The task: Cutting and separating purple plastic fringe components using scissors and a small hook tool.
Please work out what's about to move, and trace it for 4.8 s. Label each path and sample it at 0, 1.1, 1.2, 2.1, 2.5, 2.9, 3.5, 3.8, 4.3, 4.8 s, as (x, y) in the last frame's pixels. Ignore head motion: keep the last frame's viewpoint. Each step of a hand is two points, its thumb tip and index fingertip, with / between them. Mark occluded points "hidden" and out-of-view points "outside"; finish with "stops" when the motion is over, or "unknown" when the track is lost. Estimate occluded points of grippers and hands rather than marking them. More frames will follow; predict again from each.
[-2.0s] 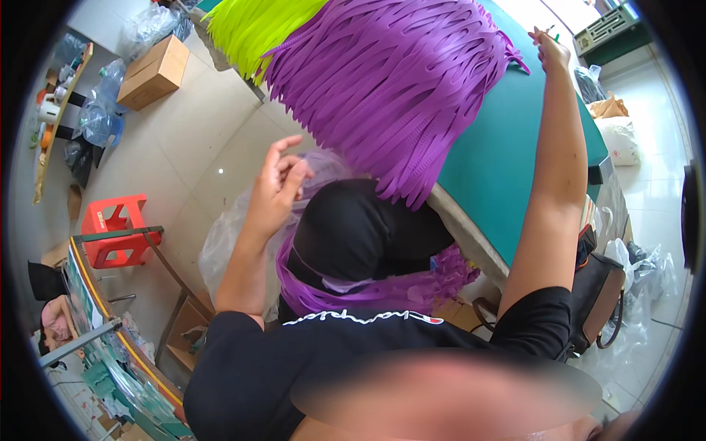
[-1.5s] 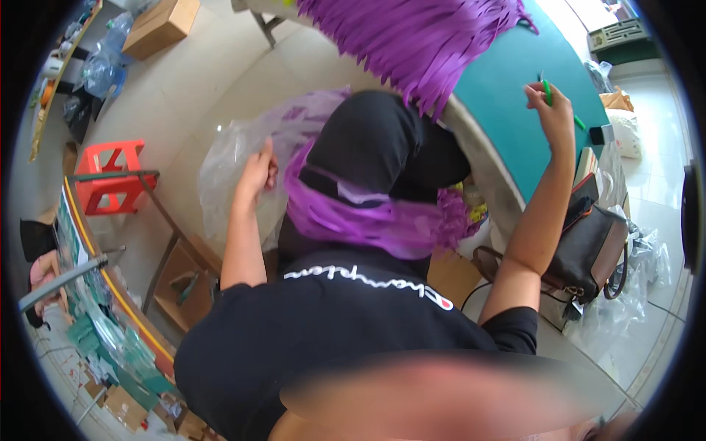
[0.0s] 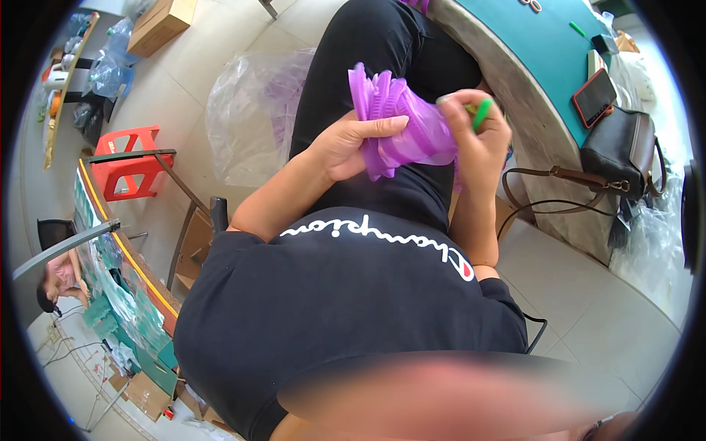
green-handled hook tool: (481, 114) (471, 134) (456, 150) (477, 137) (462, 157) (599, 103) (456, 188) (433, 193) (483, 134) (560, 153)
purple molded sheet of straps: (399, 123) (373, 110) (373, 111) (376, 113) (374, 113) (410, 138) (369, 115) (368, 115) (373, 117) (356, 112)
left hand: (395, 105)/(410, 104) (393, 109)/(393, 97) (394, 110)/(392, 96) (393, 111)/(393, 103) (391, 111)/(392, 103) (402, 173)/(412, 158) (393, 104)/(395, 104) (390, 101)/(391, 102) (384, 94)/(385, 96) (306, 63)/(306, 54)
right hand: (454, 102)/(450, 99) (438, 121)/(436, 115) (427, 124)/(431, 119) (449, 126)/(440, 121) (439, 126)/(439, 119) (582, 72)/(580, 68) (425, 142)/(431, 134) (399, 152)/(411, 141) (443, 112)/(443, 112) (610, 168)/(610, 165)

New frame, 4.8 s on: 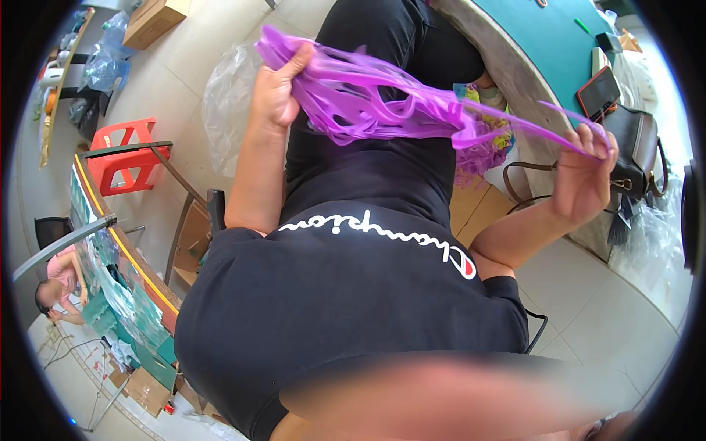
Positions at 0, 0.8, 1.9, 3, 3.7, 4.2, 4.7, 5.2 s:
green-handled hook tool: (568, 151) (655, 196) hidden hidden hidden (382, 85) (490, 88) (512, 97)
purple molded sheet of straps: (359, 101) (394, 107) (383, 102) (359, 94) (359, 94) (346, 107) (356, 73) (394, 109)
purple slotted strap: (529, 127) (555, 105) (553, 142) outside hidden hidden hidden hidden
left hand: (308, 51)/(307, 42) (407, 55)/(421, 23) (223, 28)/(230, 23) (469, 31)/(471, 22) outside (305, 72)/(318, 78) (343, 53)/(352, 34) (373, 116)/(402, 95)
right hand: (617, 168)/(616, 165) (665, 138)/(664, 133) (674, 272)/(673, 272) unknown

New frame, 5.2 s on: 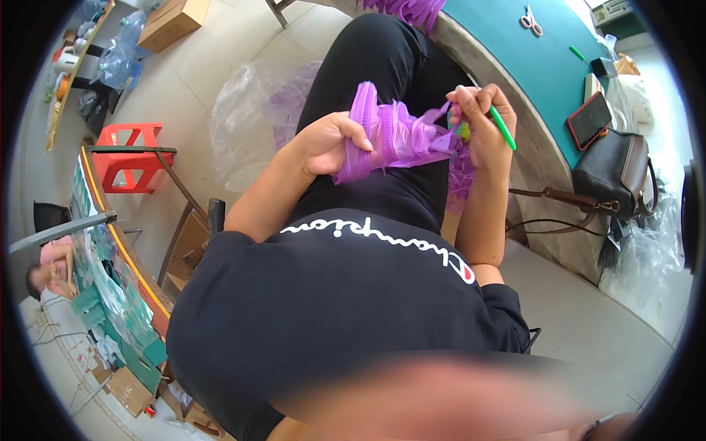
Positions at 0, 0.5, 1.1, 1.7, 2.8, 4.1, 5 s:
green-handled hook tool: (500, 125) (488, 157) (469, 157) (439, 174) (438, 177) (589, 209) (601, 165)
purple molded sheet of straps: (388, 135) (381, 125) (374, 119) (371, 117) (362, 107) (352, 118) (336, 115)
purple slotted strap: hidden hidden hidden hidden hidden (523, 142) (517, 119)
left hand: (368, 141)/(397, 122) (391, 117)/(398, 110) (397, 125)/(397, 111) (393, 125)/(391, 113) (380, 98)/(383, 99) (297, 67)/(297, 62) (471, 112)/(477, 87)
right hand: (460, 93)/(476, 109) (477, 114)/(468, 108) (438, 141)/(430, 132) (421, 138)/(420, 133) (403, 138)/(407, 130) (599, 160)/(596, 168) (599, 114)/(595, 118)

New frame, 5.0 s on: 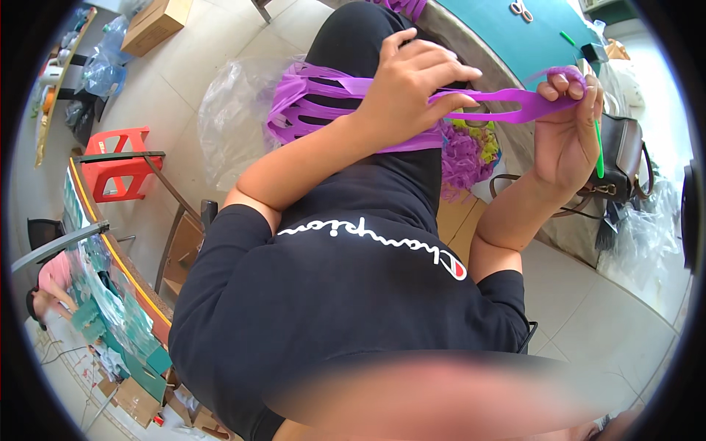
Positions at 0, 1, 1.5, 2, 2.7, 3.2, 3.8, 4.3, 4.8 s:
green-handled hook tool: (599, 149) hidden hidden hidden hidden outside (472, 84) (584, 120) (530, 117)
purple molded sheet of straps: (325, 108) (367, 117) (344, 113) (338, 97) (338, 97) (338, 97) (326, 101) (365, 106) (397, 130)
purple slotted strap: (513, 105) (564, 133) (565, 100) (557, 20) outside hidden hidden hidden hidden
left hand: (465, 98)/(470, 73) (219, 64)/(219, 60) (237, 56)/(233, 45) (501, 101)/(500, 49) outside (283, 107)/(276, 134) (260, 70)/(287, 66) (331, 42)/(358, 61) (391, 123)/(405, 113)
right hand: (596, 99)/(592, 102) (677, 219)/(676, 221) unknown

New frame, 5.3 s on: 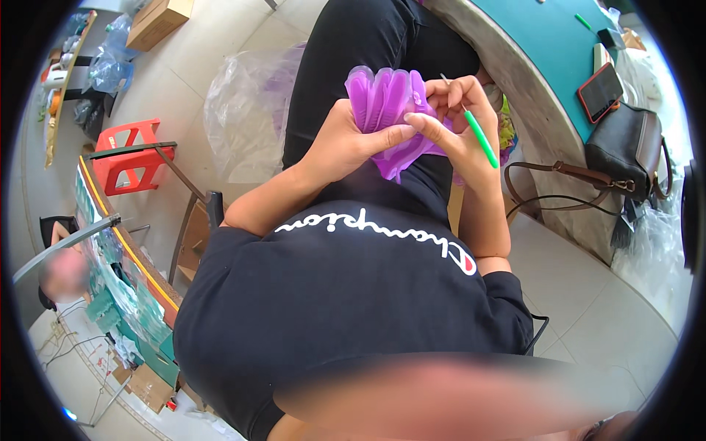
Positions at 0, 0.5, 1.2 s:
green-handled hook tool: (478, 133) (483, 148) (465, 151)
purple molded sheet of straps: (392, 116) (400, 120) (379, 110)
left hand: (408, 126)/(410, 118) (411, 138)/(415, 123) (400, 108)/(403, 98)
right hand: (416, 115)/(448, 106) (449, 91)/(469, 116) (440, 124)/(445, 118)

